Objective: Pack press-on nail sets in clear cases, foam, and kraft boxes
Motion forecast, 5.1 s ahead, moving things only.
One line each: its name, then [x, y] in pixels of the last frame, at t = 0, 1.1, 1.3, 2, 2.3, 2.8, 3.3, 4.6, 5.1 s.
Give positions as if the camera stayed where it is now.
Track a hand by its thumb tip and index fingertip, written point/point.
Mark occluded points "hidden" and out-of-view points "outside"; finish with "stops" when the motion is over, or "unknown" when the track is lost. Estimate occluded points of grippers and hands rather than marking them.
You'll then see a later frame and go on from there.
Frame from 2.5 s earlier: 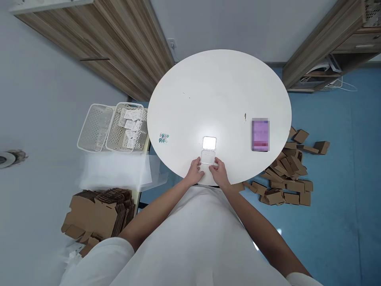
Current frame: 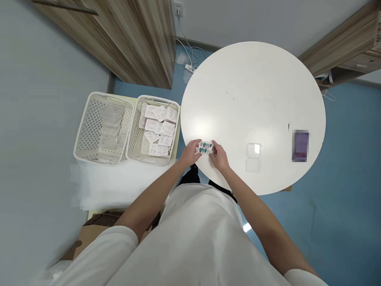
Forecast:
clear plastic hinged case: [254, 158] [254, 158] [254, 158] [254, 158] [253, 159] [262, 175] [265, 195] [275, 201] [279, 188]
card of teal press-on nails: [205, 148] [255, 165] [252, 164] [251, 165] [252, 165] [261, 181] [261, 204] [275, 204] [280, 188]
left hand: [200, 154]/[202, 141] [248, 172]/[250, 159] [245, 171]/[248, 158] [245, 173]/[242, 160] [247, 171]/[242, 161] [255, 182]/[247, 170] [255, 206]/[249, 186] [268, 209]/[259, 207] [276, 199]/[266, 198]
right hand: [212, 155]/[212, 141] [260, 172]/[259, 159] [257, 171]/[256, 158] [256, 172]/[256, 157] [255, 174]/[255, 158] [272, 184]/[265, 171] [278, 198]/[269, 182] [289, 218]/[282, 189] [287, 198]/[285, 176]

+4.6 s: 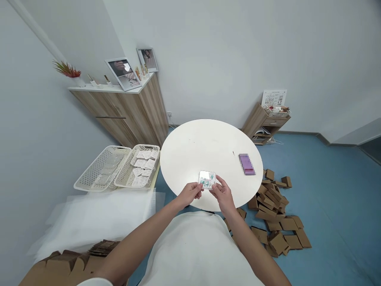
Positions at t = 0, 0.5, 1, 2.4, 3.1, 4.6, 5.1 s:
clear plastic hinged case: [207, 180] [213, 175] [205, 175] [170, 166] stops
card of teal press-on nails: [207, 180] [213, 175] [205, 176] [170, 166] stops
left hand: [203, 184]/[204, 192] [211, 181]/[210, 187] [204, 186]/[196, 176] [170, 170]/[165, 165] [172, 173]/[163, 167] [113, 270]/[116, 259] [107, 227]/[110, 225]
right hand: [214, 185]/[216, 175] [219, 180]/[220, 171] [211, 180]/[210, 170] [171, 174]/[178, 163] [171, 176]/[179, 163] [148, 221]/[147, 207] [123, 216]/[120, 208]

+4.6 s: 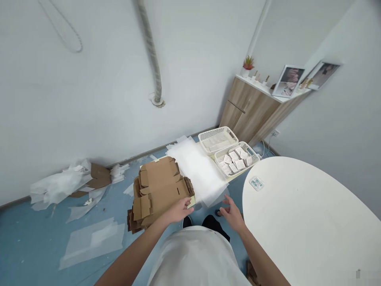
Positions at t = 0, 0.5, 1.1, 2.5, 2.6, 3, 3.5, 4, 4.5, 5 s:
white foam wrapping sheet: [198, 170] [198, 170] [192, 165] [202, 171] [212, 174] [252, 219] [298, 259] [296, 250] stops
left hand: [195, 209]/[193, 201] [203, 179]/[199, 177] [200, 166]/[198, 169] [210, 173]/[214, 175] [218, 182]/[222, 181] [239, 199]/[234, 188] [279, 228]/[275, 221] [279, 228]/[274, 222] [278, 243]/[280, 230] [267, 220]/[266, 205]
right hand: [222, 207]/[225, 195] [204, 178]/[205, 171] [203, 166]/[200, 163] [210, 175]/[212, 164] [219, 180]/[220, 171] [280, 226]/[276, 216] [332, 283]/[325, 280] [322, 274]/[324, 268] [298, 266]/[299, 254] [290, 244]/[293, 235]

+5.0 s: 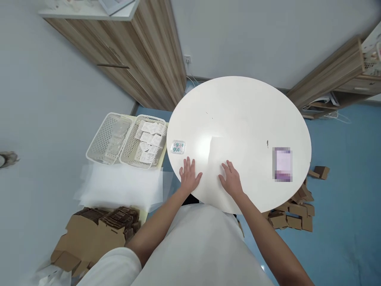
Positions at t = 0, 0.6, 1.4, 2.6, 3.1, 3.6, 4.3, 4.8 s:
clear plastic hinged case: [178, 147] [178, 147] [218, 170] [223, 182] [220, 188] [222, 192] hidden hidden
card of teal press-on nails: [178, 147] [178, 148] [218, 171] [223, 182] [220, 189] hidden hidden hidden
white foam wrapping sheet: [227, 173] [227, 173] [227, 173] [227, 173] [224, 178] [227, 182] [221, 184] [223, 183]
left hand: [200, 172]/[194, 160] [175, 154]/[172, 146] [209, 179]/[211, 169] [215, 194]/[220, 180] [210, 189]/[221, 182] [211, 195]/[220, 189] [215, 199]/[218, 192] [214, 190]/[218, 182]
right hand: [221, 175]/[222, 164] [176, 156]/[182, 148] [224, 184]/[223, 173] [228, 188]/[223, 181] [225, 197]/[221, 187] [232, 202]/[229, 192] [229, 202]/[226, 194] [231, 190]/[228, 188]

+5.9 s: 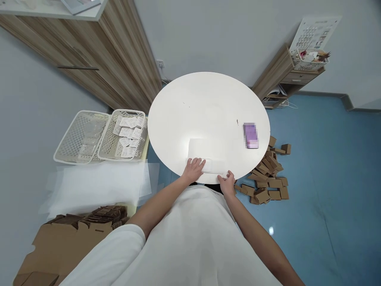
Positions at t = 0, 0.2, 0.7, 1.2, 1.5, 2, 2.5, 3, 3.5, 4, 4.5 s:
white foam wrapping sheet: [207, 157] [206, 154] [203, 153] [203, 152] [203, 152] [199, 149] [199, 150] [192, 153] [198, 149] [198, 153] [198, 154]
left hand: [202, 172]/[206, 162] [202, 168]/[205, 157] [202, 168]/[205, 157] [201, 168]/[205, 156] [201, 168]/[205, 157] [201, 167]/[204, 157] [200, 174]/[205, 164] [190, 166]/[185, 159] [200, 166]/[201, 165] [198, 167]/[197, 158] [198, 172]/[202, 160]
right hand: [220, 176]/[229, 171] [218, 171]/[227, 167] [215, 158]/[216, 158] [212, 159]/[217, 156] [213, 160]/[221, 155] [204, 157]/[203, 153] [207, 165]/[204, 154] [204, 168]/[198, 157] [202, 167]/[199, 158] [203, 163]/[200, 158] [203, 164]/[198, 156]

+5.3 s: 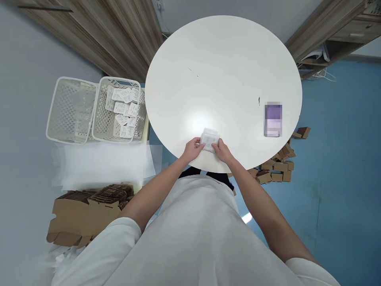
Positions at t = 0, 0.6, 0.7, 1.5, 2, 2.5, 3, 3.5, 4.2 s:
white foam wrapping sheet: [209, 141] [209, 140] [208, 138] [209, 140] [191, 126] [159, 102] stops
left hand: [204, 145]/[204, 141] [206, 142]/[196, 138] [205, 143]/[194, 137] [202, 141]/[196, 137] [189, 132]/[183, 123] [159, 116]/[152, 101] [159, 116]/[145, 102] [172, 144]/[171, 137] [151, 185]/[148, 174]
right hand: [213, 145]/[213, 142] [213, 141]/[221, 138] [214, 142]/[221, 138] [215, 148]/[216, 140] [196, 131]/[199, 125] [160, 105]/[168, 101] [164, 109]/[170, 102] [187, 141]/[186, 138] [163, 173]/[162, 167]

